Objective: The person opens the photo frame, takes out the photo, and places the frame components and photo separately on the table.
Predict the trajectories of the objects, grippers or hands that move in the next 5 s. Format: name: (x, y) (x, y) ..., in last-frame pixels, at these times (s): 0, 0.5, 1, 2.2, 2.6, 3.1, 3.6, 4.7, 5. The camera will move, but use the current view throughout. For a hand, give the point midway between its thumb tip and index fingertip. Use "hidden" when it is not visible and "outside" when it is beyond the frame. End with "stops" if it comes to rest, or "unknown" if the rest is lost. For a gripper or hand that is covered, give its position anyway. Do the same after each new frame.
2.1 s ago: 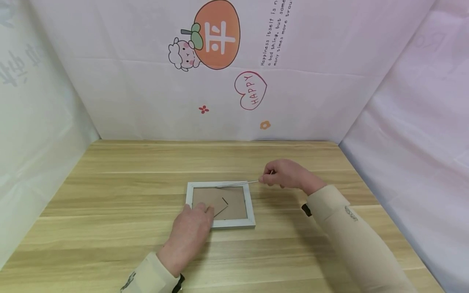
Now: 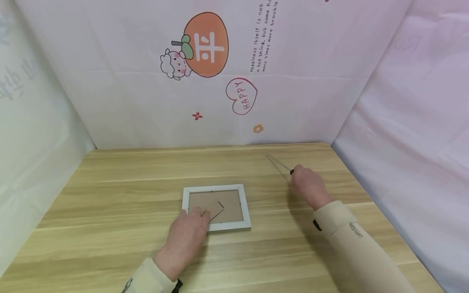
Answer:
black and yellow screwdriver: (288, 169) (290, 178) (292, 182) (308, 183) (315, 184) stops
left hand: (209, 218) (210, 219) (211, 224) (217, 231) (217, 231) (217, 230) (216, 228) (219, 224) (213, 217)
right hand: (303, 179) (302, 186) (302, 192) (302, 194) (286, 188) (251, 187) stops

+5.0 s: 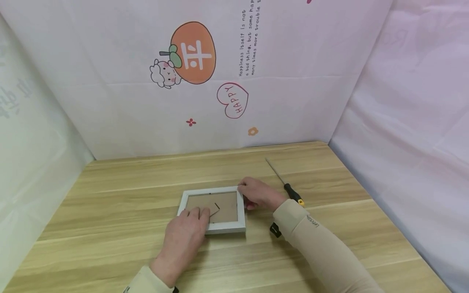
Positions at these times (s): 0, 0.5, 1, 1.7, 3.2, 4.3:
pale green photo frame: (212, 209) (211, 205) (211, 203) (213, 198) (206, 192) (225, 193)
white deer photo: hidden hidden hidden hidden (205, 191) (225, 192)
brown backing board: (213, 208) (213, 202) (214, 199) (213, 193) hidden hidden
clear plastic sheet: hidden hidden hidden hidden (205, 191) (225, 192)
left hand: (206, 220) (204, 212) (199, 208) (197, 199) (203, 194) (220, 196)
right hand: (242, 189) (244, 192) (243, 189) (245, 179) (228, 195) (243, 195)

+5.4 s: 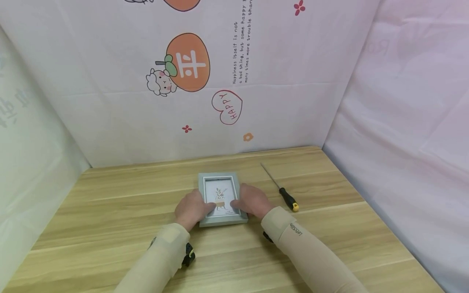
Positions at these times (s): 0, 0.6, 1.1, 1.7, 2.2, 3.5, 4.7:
pale green photo frame: (221, 198) (221, 196) (220, 196) (217, 193) (215, 192) (172, 202) (137, 209)
left hand: (213, 206) (213, 204) (212, 203) (206, 195) (201, 192) (159, 207) (123, 214)

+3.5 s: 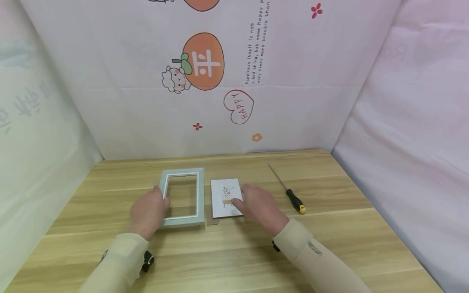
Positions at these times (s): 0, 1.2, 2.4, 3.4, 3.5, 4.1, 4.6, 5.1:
pale green photo frame: (182, 197) (148, 202) (145, 204) stops
left hand: (169, 201) (134, 207) (133, 209) (166, 189) (176, 190) (210, 206) (218, 205) (221, 202)
right hand: (242, 198) (247, 206) (250, 211) (249, 207) (249, 206) (248, 205) (246, 204) (243, 204)

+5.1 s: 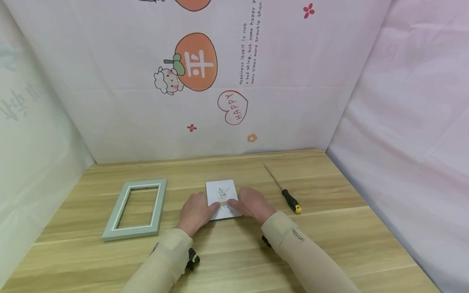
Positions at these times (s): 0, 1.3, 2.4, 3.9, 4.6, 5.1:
clear plastic sheet: hidden (222, 200) (221, 200) (209, 199) (185, 198) (187, 203)
left hand: (216, 204) (218, 205) (216, 203) (203, 199) (174, 194) (177, 200)

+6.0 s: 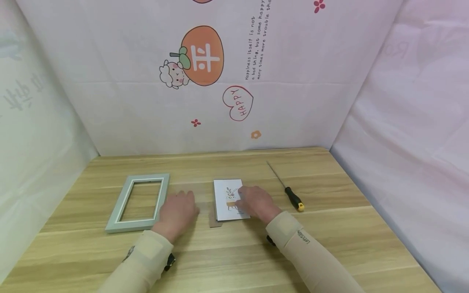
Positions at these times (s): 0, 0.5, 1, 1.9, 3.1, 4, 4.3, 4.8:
left hand: (195, 205) (200, 207) (199, 206) (205, 208) (225, 208) (229, 218) (230, 217) (230, 214)
right hand: (244, 200) (243, 200) (244, 198) (243, 197) (242, 204) (243, 201) (246, 200) (253, 198)

